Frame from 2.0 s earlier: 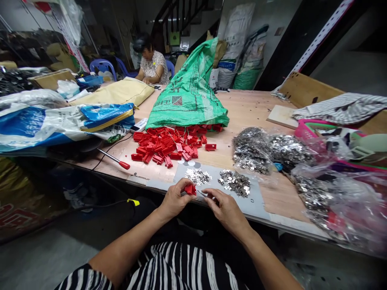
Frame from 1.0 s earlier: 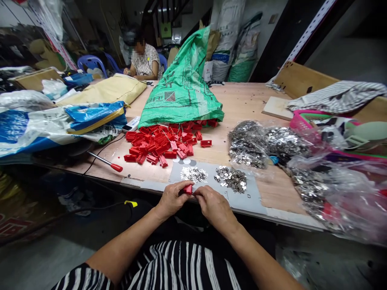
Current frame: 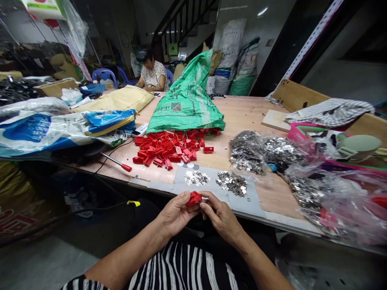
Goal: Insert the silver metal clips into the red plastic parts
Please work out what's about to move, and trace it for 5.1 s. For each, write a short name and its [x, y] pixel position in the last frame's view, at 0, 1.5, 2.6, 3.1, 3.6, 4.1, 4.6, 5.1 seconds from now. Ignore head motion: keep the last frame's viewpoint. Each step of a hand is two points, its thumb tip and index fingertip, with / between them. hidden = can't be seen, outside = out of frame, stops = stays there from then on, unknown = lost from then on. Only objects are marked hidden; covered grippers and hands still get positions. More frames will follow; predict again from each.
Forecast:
red plastic part: hidden hidden [171, 169] [185, 183] [190, 194] [191, 200] [194, 203] [199, 212]
small yellow-handled screwdriver: [206, 198] hidden hidden [221, 196] [207, 198] [208, 204] [213, 202] [213, 208]
silver metal clip: hidden hidden [209, 192] [206, 193] [199, 198] [196, 200] hidden hidden
left hand: [191, 193]/[193, 195] [188, 208]/[187, 206] [171, 171]/[171, 168] [184, 184]/[185, 173] [196, 202]/[194, 188] [197, 206]/[195, 192] [199, 209]/[198, 196] [206, 220]/[206, 207]
right hand: [201, 203]/[195, 194] [226, 188]/[224, 186] [214, 191]/[213, 191] [210, 192]/[210, 193] [203, 197]/[200, 198] [200, 199]/[196, 203] [202, 200]/[205, 201] [205, 211]/[207, 208]

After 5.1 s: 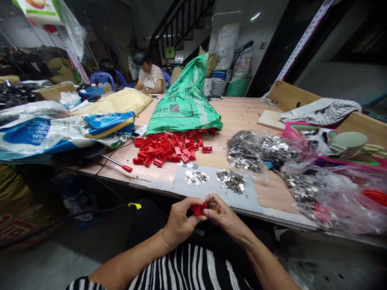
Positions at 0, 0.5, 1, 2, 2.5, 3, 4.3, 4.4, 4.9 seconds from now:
red plastic part: [199, 209] [195, 203] [188, 196] [192, 195] stops
small yellow-handled screwdriver: [213, 205] [210, 202] [209, 198] [209, 190] [210, 192] [206, 193] [200, 198] [202, 197] [204, 197]
silver metal clip: hidden hidden [210, 178] [199, 190] [199, 194] hidden hidden hidden hidden
left hand: [206, 216]/[206, 204] [201, 209]/[194, 197] [194, 200]/[187, 191] [198, 199]/[195, 188] [201, 201]/[200, 189] [197, 197]/[197, 187] [197, 198]/[199, 187] [196, 198]/[197, 188] [192, 189]/[189, 192]
right hand: [205, 208]/[207, 205] [204, 205]/[202, 202] [212, 177]/[209, 177] [200, 190]/[201, 193] [199, 193]/[201, 192] [206, 194]/[202, 192] [203, 198]/[198, 199] [204, 198]/[199, 197] [203, 199]/[196, 188]

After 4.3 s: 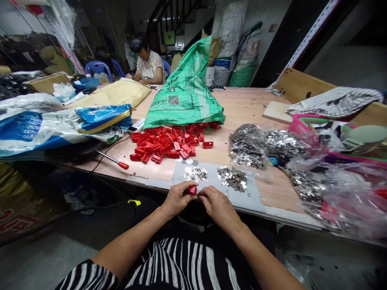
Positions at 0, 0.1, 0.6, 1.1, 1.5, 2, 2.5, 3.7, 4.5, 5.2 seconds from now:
red plastic part: [192, 190] [191, 190] [192, 193] [196, 197] [193, 208] hidden hidden hidden hidden hidden
red plastic part: hidden hidden hidden hidden hidden hidden hidden [183, 184] [192, 197] [193, 197]
small yellow-handled screwdriver: [200, 196] [202, 195] [204, 196] [206, 196] hidden hidden hidden [225, 198] [209, 200] [214, 199]
silver metal clip: hidden hidden hidden hidden hidden hidden [211, 187] [212, 193] [200, 198] [202, 197]
left hand: [196, 196]/[198, 185] [196, 196]/[197, 186] [191, 189]/[188, 192] [192, 189]/[196, 191] [192, 201]/[193, 203] [190, 207]/[189, 202] [178, 165]/[179, 157] [190, 189]/[188, 178] [196, 201]/[200, 192] [196, 199]/[199, 190]
right hand: [203, 196]/[198, 197] [204, 196]/[199, 195] [203, 199]/[196, 186] [205, 199]/[197, 191] [214, 192]/[209, 192] [222, 177]/[223, 178] [216, 185]/[216, 187] [217, 194]/[217, 196] [204, 198]/[200, 200] [205, 197]/[206, 200]

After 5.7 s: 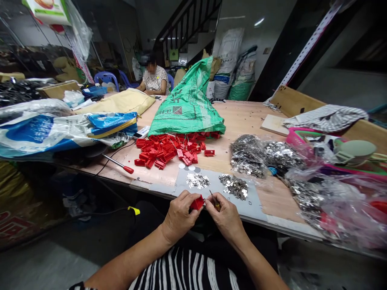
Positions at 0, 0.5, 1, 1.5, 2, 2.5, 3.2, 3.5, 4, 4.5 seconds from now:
red plastic part: [197, 203] [198, 205] [202, 210] [202, 214] [200, 214] [194, 201] [191, 198] [188, 194] [193, 193] [195, 196]
small yellow-handled screwdriver: [215, 201] [217, 201] [215, 202] [215, 207] [215, 209] [215, 190] [215, 182] [215, 179] [208, 194] [210, 201]
silver metal clip: hidden hidden hidden hidden hidden hidden hidden [211, 183] [202, 196] [202, 205]
left hand: [199, 205]/[202, 196] [199, 206]/[203, 197] [202, 211]/[207, 203] [206, 218]/[209, 208] [205, 224]/[204, 210] [197, 207]/[194, 197] [194, 203]/[191, 193] [191, 197]/[189, 183] [194, 195]/[193, 180] [196, 198]/[197, 185]
right hand: [206, 200]/[209, 205] [206, 200]/[209, 205] [205, 203]/[211, 204] [209, 209]/[208, 207] [209, 214]/[205, 209] [207, 193]/[206, 191] [212, 183]/[212, 184] [214, 183]/[213, 184] [204, 196]/[201, 198] [203, 205]/[201, 201]

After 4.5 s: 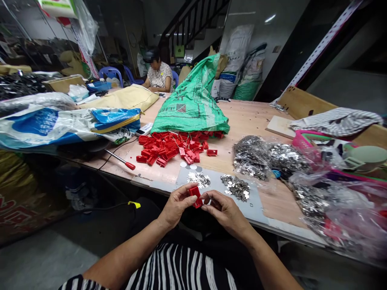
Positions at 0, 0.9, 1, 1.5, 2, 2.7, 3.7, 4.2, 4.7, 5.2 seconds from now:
red plastic part: [195, 196] [194, 193] [194, 194] [193, 194] [193, 197] [197, 204] [197, 208] hidden hidden hidden
silver metal clip: hidden hidden hidden hidden hidden hidden hidden hidden [225, 191] [215, 191]
left hand: [197, 197]/[198, 185] [198, 200]/[201, 187] [198, 201]/[201, 187] [197, 200]/[201, 189] [198, 198]/[195, 193] [194, 195]/[195, 198] [193, 197]/[196, 201] [191, 213]/[191, 209] [194, 214]/[195, 214] [166, 167]/[165, 156]
right hand: [204, 205]/[201, 201] [205, 202]/[200, 200] [205, 202]/[200, 201] [203, 201]/[198, 202] [207, 207]/[201, 193] [207, 208]/[199, 199] [206, 205]/[199, 202] [232, 198]/[230, 195] [230, 193]/[228, 191] [219, 194]/[218, 192]

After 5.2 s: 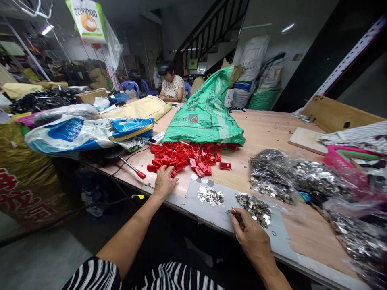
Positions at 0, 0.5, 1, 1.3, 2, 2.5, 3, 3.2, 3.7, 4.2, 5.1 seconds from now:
red plastic part: hidden [174, 187] [202, 220] [210, 231] [213, 221] [212, 227] [215, 232] [215, 231] [215, 234] [215, 245] [215, 223]
small yellow-handled screwdriver: hidden [242, 217] [243, 221] [238, 225] [247, 228] [236, 228] [229, 227] [228, 226] [230, 229] [227, 230] [228, 219]
silver metal clip: [229, 211] [231, 211] [225, 212] [221, 219] [228, 218] [223, 223] [223, 229] hidden hidden hidden hidden
left hand: [176, 179]/[175, 167] [179, 190]/[177, 186] [208, 203]/[210, 204] [219, 215]/[218, 218] [211, 213]/[218, 211] [210, 211]/[218, 221] [215, 218]/[215, 223] [215, 217]/[215, 222] [215, 218]/[214, 223] [220, 229]/[215, 226] [221, 228]/[223, 214]
right hand: [233, 215]/[233, 212] [236, 213]/[234, 211] [230, 213]/[228, 213] [225, 221]/[224, 221] [235, 221]/[232, 220] [229, 226]/[224, 225] [228, 228]/[219, 228] [228, 228]/[220, 228] [224, 227]/[219, 231] [219, 231]/[225, 236] [218, 218]/[222, 219]

